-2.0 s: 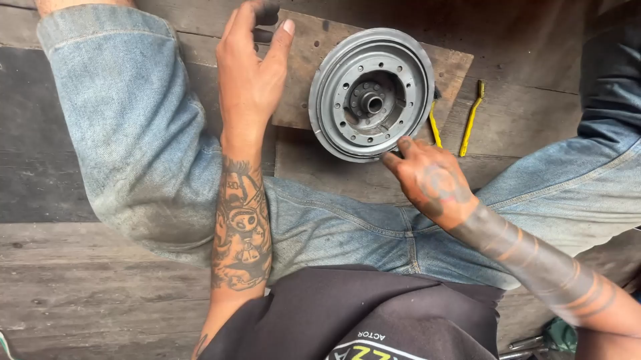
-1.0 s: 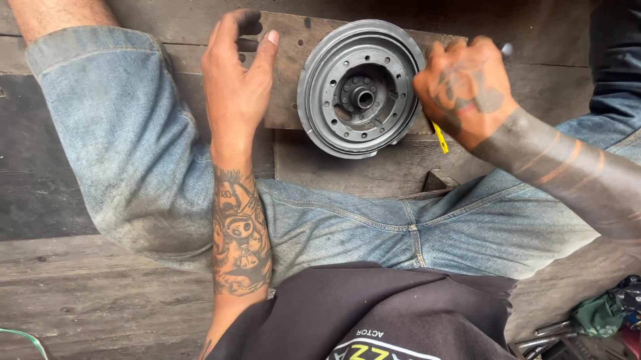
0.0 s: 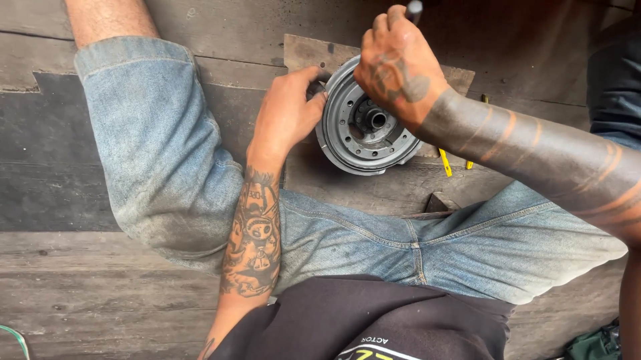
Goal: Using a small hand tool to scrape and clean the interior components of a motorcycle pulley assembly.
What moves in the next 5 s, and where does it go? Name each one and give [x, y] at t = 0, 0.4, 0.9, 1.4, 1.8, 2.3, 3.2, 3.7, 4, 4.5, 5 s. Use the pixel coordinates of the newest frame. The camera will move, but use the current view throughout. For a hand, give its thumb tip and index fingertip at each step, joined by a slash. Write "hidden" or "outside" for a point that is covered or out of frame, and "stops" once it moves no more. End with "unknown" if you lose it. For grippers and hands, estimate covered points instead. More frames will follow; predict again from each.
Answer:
metal scraper tool with dark handle: [414, 11] [479, 14] hidden hidden hidden hidden hidden hidden [412, 55] [410, 37] outside
left hand: [322, 97]/[325, 77] [321, 98]/[326, 78] [327, 104]/[318, 74] [322, 100]/[317, 77] [314, 87]/[316, 66] [303, 84]/[302, 60] [320, 92]/[313, 66] [312, 88]/[314, 66] stops
right hand: [386, 53]/[395, 47] [404, 59]/[415, 61] [435, 153]/[431, 152] [331, 153]/[339, 155] [327, 135]/[328, 136] [341, 98]/[347, 105] [448, 146]/[444, 149] [355, 83]/[364, 84] [419, 66]/[405, 54] [403, 47]/[397, 38] [382, 54]/[366, 61]

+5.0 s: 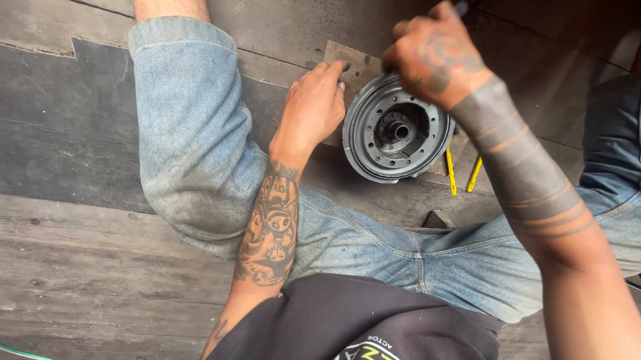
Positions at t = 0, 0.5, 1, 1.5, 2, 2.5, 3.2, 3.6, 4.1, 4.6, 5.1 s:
metal scraper tool with dark handle: [459, 9] [420, 64] [443, 45] [408, 57] [470, 181] hidden hidden hidden [384, 55] [467, 88] [380, 205]
left hand: [338, 87]/[341, 68] [323, 76]/[327, 57] [324, 76]/[327, 57] [325, 75]/[328, 56] [326, 76]/[329, 57] [331, 77]/[330, 56] [332, 75]/[328, 55] [322, 72]/[325, 50] [317, 66]/[320, 40] [328, 70]/[322, 46] [336, 79]/[334, 56]
right hand: [409, 67]/[393, 71] [390, 117]/[383, 121] [394, 94]/[391, 98] [372, 112]/[374, 118] [417, 182]/[421, 183] [358, 161]/[366, 167] [366, 108]/[373, 112] [355, 101]/[365, 116] [362, 104]/[369, 116] [475, 93]/[469, 85] [384, 217]/[382, 204]

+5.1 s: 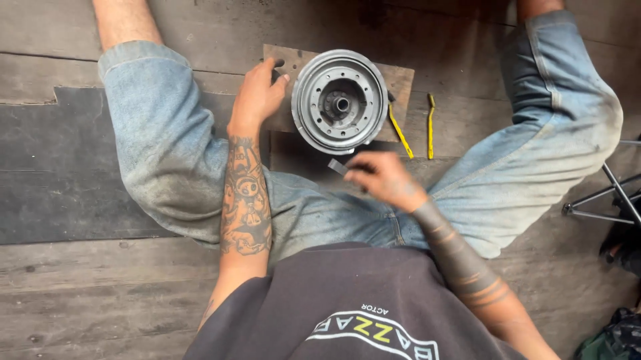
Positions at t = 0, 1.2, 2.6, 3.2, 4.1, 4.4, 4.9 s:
metal scraper tool with dark handle: [346, 170] [457, 170] [415, 120] [418, 101] [411, 98] [426, 91] [437, 92]
left hand: [283, 79]/[279, 64] [295, 106]/[274, 77] [334, 124]/[298, 85] [322, 93]/[300, 77] [280, 3]/[251, 13] outside/[256, 13] [267, 2]/[243, 18]
right hand: [351, 178]/[348, 170] [459, 146]/[449, 130] [409, 133]/[421, 90] [407, 112]/[413, 96] [397, 94]/[410, 90] [417, 87]/[425, 85] [421, 102]/[437, 100]

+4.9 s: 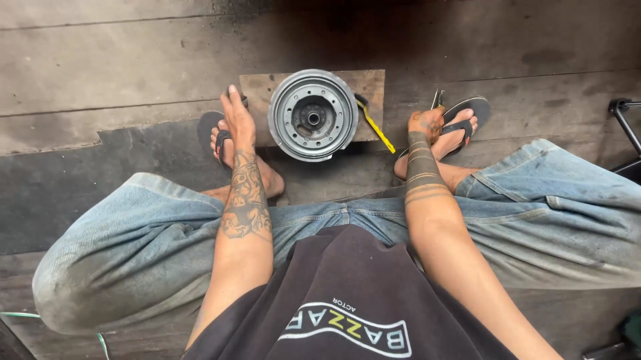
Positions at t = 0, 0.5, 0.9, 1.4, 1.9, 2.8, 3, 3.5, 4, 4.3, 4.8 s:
round gray metal pulley assembly: [312, 115] [312, 115] [312, 115] [323, 118] [331, 113] [310, 105] [308, 100] [312, 104] stops
metal scraper tool with dark handle: [436, 102] [429, 109] [431, 68] [462, 50] [374, 126] [348, 128] [345, 131] [336, 122] [327, 120] [319, 120] [317, 121]
yellow-handled wire brush: [441, 101] [429, 115] [408, 81] [392, 70] stops
left hand: [232, 85]/[225, 92] [237, 85]/[224, 95] [237, 97]/[224, 100] [292, 113]/[278, 98] [310, 117]/[291, 98] [294, 110]/[285, 89] [298, 94]/[288, 84] [300, 91]/[293, 89] [300, 90]/[295, 86] stops
right hand: [420, 114]/[437, 110] [414, 116]/[432, 119] [418, 70]/[436, 73] [458, 51]/[470, 39] [380, 140]/[379, 121] [356, 139]/[348, 124] [350, 139]/[344, 126] [339, 127]/[334, 118] [338, 130]/[332, 122] [334, 137]/[325, 122] [330, 138]/[322, 122]

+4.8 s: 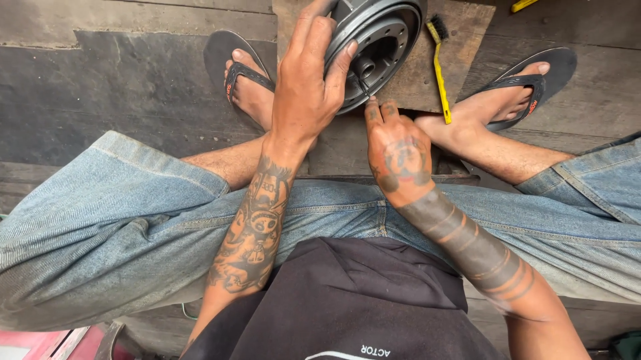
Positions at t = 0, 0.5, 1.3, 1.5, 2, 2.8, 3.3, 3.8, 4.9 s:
metal scraper tool with dark handle: [368, 92] [374, 95] [376, 94] [376, 94] [369, 90] [372, 91] [388, 115] [402, 74] [393, 67]
left hand: [352, 50]/[341, 36] [354, 49]/[346, 32] [363, 46]/[351, 40] [362, 50]/[353, 42] [358, 49]/[348, 37] [363, 52]/[355, 30] [359, 59]/[348, 15] [355, 50]/outside [351, 54]/[337, 6]
right hand: [382, 128]/[376, 97] [396, 119]/[384, 99] [389, 127]/[384, 98] [393, 129]/[385, 101] [383, 124]/[380, 98] [391, 122]/[384, 98] [409, 137]/[400, 120] [427, 98]/[417, 78] [412, 89]/[403, 68]

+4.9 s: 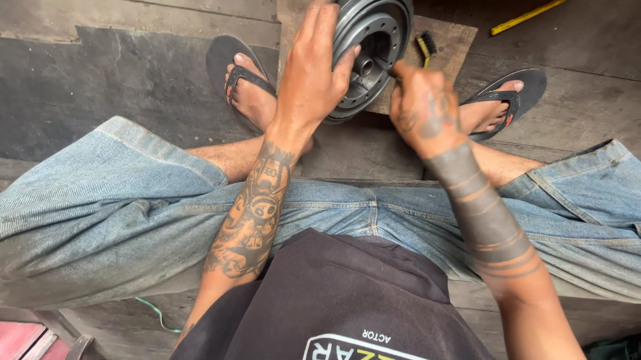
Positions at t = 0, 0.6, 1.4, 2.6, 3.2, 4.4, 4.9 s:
metal scraper tool with dark handle: [387, 69] [394, 79] [395, 53] [394, 56] [392, 68] [391, 75] [389, 83]
left hand: [352, 52]/[343, 7] [350, 52]/[337, 6] [348, 49]/[339, 15] [352, 55]/[341, 16] [355, 54]/[343, 14] [331, 48]/[316, 22] [329, 44]/[313, 24]
right hand: [404, 89]/[396, 71] [403, 106]/[397, 82] [413, 87]/[406, 59] [411, 85]/[404, 63] [409, 94]/[402, 74] [406, 98]/[399, 79] [403, 104]/[398, 85]

